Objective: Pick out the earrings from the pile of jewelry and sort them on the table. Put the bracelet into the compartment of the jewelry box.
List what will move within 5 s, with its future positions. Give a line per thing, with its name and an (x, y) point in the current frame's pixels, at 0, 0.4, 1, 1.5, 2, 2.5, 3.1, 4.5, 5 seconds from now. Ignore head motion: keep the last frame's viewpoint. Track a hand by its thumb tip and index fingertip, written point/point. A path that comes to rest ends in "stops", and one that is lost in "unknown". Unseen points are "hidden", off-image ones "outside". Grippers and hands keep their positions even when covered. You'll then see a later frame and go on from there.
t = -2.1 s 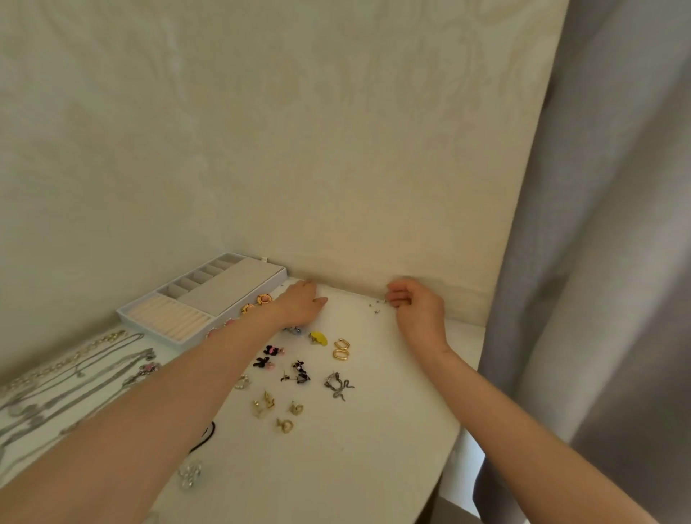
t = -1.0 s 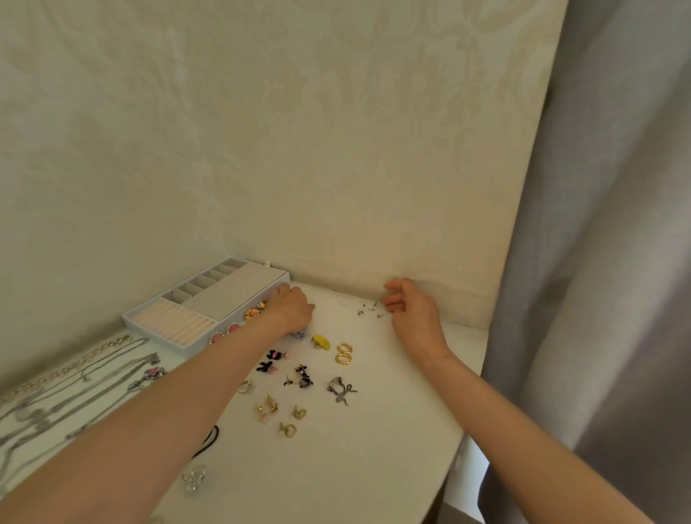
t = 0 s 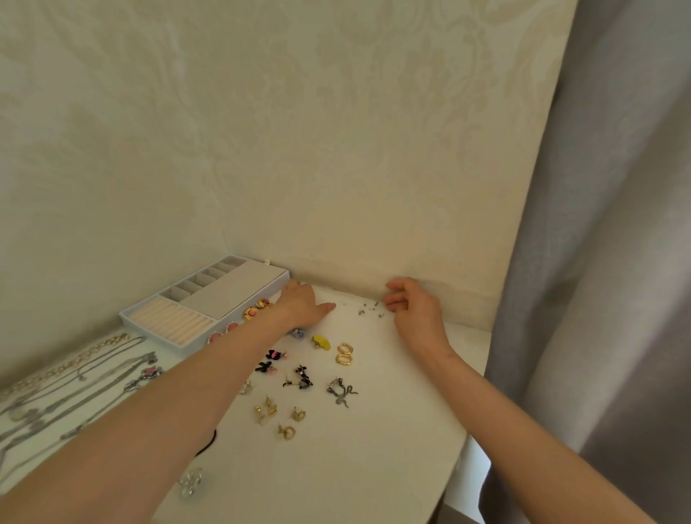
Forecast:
left hand: (332, 301)/(305, 285) (339, 313)/(347, 290) (323, 310)/(331, 285) (327, 315)/(349, 287) (332, 318)/(362, 292) (333, 317)/(359, 295) (312, 305)/(327, 293) outside outside
right hand: (411, 309)/(389, 287) (402, 319)/(382, 287) (400, 320)/(379, 285) (397, 320)/(375, 284) (398, 314)/(382, 289) (398, 312)/(380, 290) (397, 308)/(377, 291) (5, 456)/outside outside

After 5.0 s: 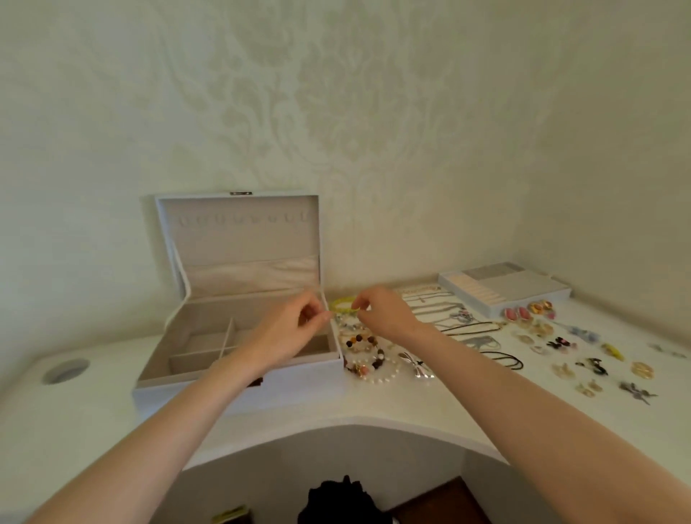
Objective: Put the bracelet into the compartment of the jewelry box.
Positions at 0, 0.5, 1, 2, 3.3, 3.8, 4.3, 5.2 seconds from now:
yellow bead bracelet: (343, 304) (337, 304) (316, 271) (302, 320) stops
blue and white bead bracelet: (350, 323) (350, 323) (350, 323) (342, 314) (318, 280) (280, 313) (260, 330) (260, 330)
thin gold and pearl bracelet: hidden hidden hidden hidden (359, 329) (359, 329) (337, 322) (288, 308)
left hand: (333, 314)/(326, 319) (347, 356)/(329, 353) (322, 282)/(299, 264) (293, 302)/(304, 296) (313, 282)/(313, 279) (275, 296)/(282, 300) (255, 310)/(268, 308) (293, 292)/(297, 302)
right hand: (363, 311)/(353, 306) (350, 310)/(348, 307) (327, 262)/(329, 255) (342, 320)/(343, 320) (320, 267)/(317, 258) (347, 305)/(332, 301) (347, 318)/(345, 327) (316, 287)/(317, 285)

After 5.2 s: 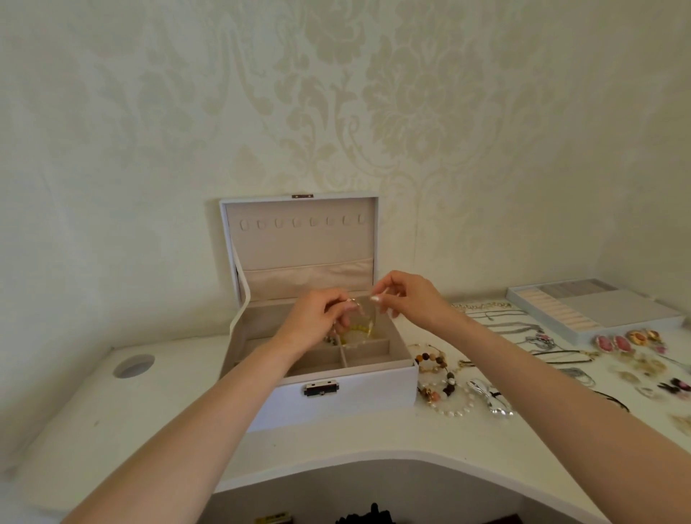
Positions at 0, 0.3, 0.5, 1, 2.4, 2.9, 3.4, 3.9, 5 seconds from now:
thin gold and pearl bracelet: (348, 321) (319, 307) (289, 323) (268, 345) stops
peach and gold bead bracelet: (421, 350) (421, 350) (421, 350) (421, 347) (391, 302) (371, 343) (371, 357) stops
white pearl bracelet: (450, 402) (450, 402) (450, 402) (450, 402) (450, 402) (450, 402) (445, 389) (406, 327) (318, 366)
multicolored bead bracelet: (435, 377) (435, 377) (435, 377) (435, 377) (435, 377) (435, 377) (435, 377) (435, 377) (429, 359)
left hand: (351, 303)/(355, 314) (325, 293)/(330, 295) (285, 297)/(291, 300) (275, 296)/(284, 301) (357, 302)/(357, 292) (370, 323)/(373, 331) (377, 329)/(379, 328) (393, 315)/(395, 316) (341, 359)/(336, 357)
right hand: (375, 298)/(376, 296) (424, 348)/(432, 340) (437, 342)/(436, 342) (434, 340)/(435, 342) (408, 286)/(410, 290) (421, 360)/(420, 351) (431, 362)/(433, 359) (395, 309)/(395, 306) (417, 343)/(417, 335)

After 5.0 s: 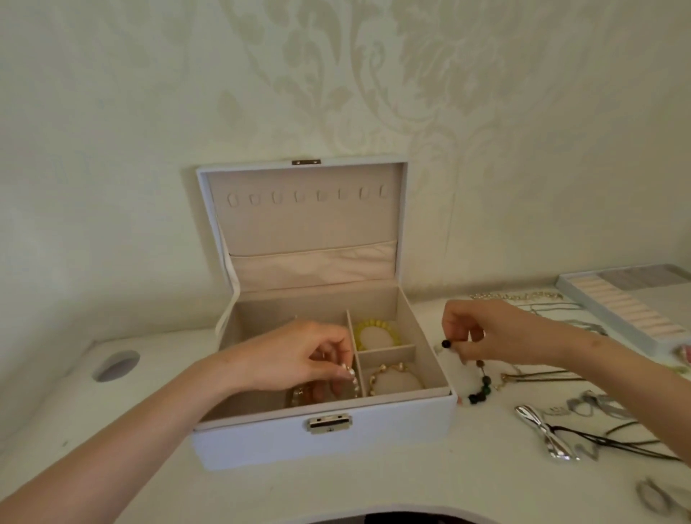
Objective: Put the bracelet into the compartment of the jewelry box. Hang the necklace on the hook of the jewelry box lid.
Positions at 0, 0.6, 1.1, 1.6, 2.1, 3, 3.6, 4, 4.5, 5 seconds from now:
white pearl bracelet: (327, 387) (399, 396) stops
multicolored bead bracelet: (466, 373) (453, 315) (371, 295) (275, 352) (342, 417) stops
white jewelry box: (318, 330) (318, 330) (318, 330) (318, 330) (318, 330) (330, 326) (391, 331) stops
brown cord necklace with gold pendant: (545, 376) (545, 376) (545, 376) (545, 376) (545, 376) (545, 376) (545, 376) (545, 376) (559, 384) (624, 367)
left hand: (355, 376)/(350, 373) (305, 322)/(312, 321) (320, 309)/(321, 295) (278, 333)/(270, 335) (258, 319)/(231, 324) (242, 317)/(230, 323) (296, 317)/(286, 326) (310, 302)/(304, 288) (454, 313)/(455, 310) (460, 335)/(469, 331)
right hand: (450, 350)/(452, 342) (443, 288)/(444, 286) (374, 255)/(375, 256) (299, 338)/(299, 327) (297, 337)/(302, 333) (422, 307)/(424, 313) (481, 314)/(480, 319) (488, 311)/(487, 322) (507, 376)/(502, 369) (523, 314)/(531, 310)

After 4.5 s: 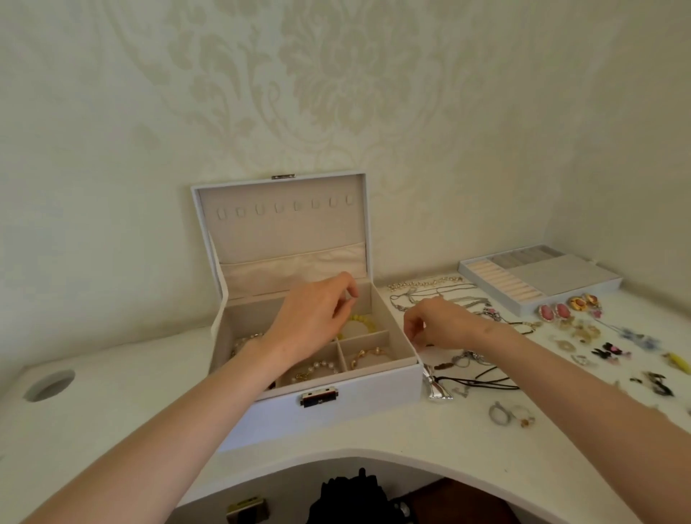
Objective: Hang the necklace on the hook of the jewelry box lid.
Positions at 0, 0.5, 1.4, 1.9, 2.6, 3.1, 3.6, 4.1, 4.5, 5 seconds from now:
brown cord necklace with gold pendant: (432, 341) (459, 318) (343, 288) (321, 283) (324, 271) (308, 279) stops
left hand: (355, 297)/(358, 295) (364, 315)/(371, 312) (356, 297)/(357, 296) (333, 288)/(341, 290) (345, 293)/(354, 281) (321, 284)/(316, 305) (308, 270)/(316, 282) (309, 277)/(310, 273) (298, 263)/(306, 271) (302, 270)/(312, 261)
right hand: (411, 347)/(407, 342) (414, 293)/(418, 289) (331, 248)/(320, 237) (335, 252)/(325, 245) (339, 218)/(328, 209) (342, 239)/(333, 231) (332, 269)/(320, 268) (323, 285)/(326, 283) (321, 263)/(321, 269) (314, 264)/(313, 266)

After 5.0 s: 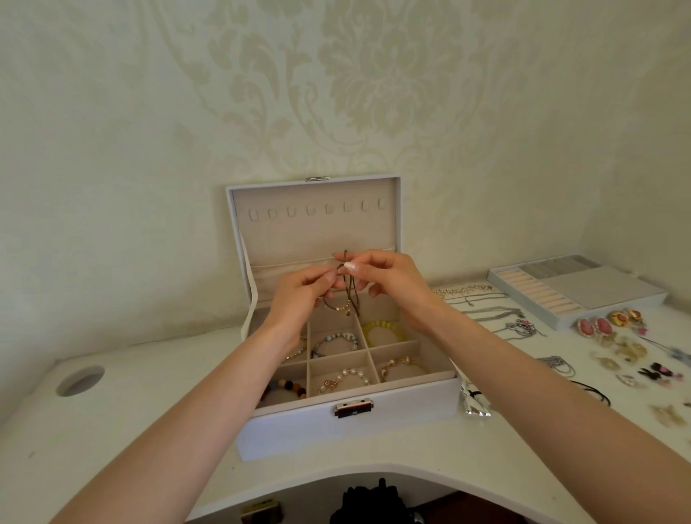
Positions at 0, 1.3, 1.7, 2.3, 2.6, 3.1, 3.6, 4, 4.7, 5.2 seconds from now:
brown cord necklace with gold pendant: (347, 286) (346, 285) (317, 280) (269, 249) (265, 240) (262, 234) (264, 236) (265, 241) (261, 248) (258, 242)
left hand: (333, 274)/(343, 265) (331, 277)/(341, 263) (303, 253)/(300, 255) (242, 216)/(242, 220) (230, 201)/(231, 205) (233, 205)/(229, 209) (233, 229)/(232, 221) (232, 239)/(235, 227) (233, 265)/(243, 257) (254, 294)/(274, 267)
right hand: (346, 269)/(345, 271) (348, 283)/(346, 268) (316, 261)/(319, 262) (272, 218)/(272, 220) (269, 204)/(270, 209) (271, 204)/(269, 206) (272, 206)/(268, 206) (276, 218)/(271, 216) (276, 256)/(271, 244) (260, 291)/(255, 275)

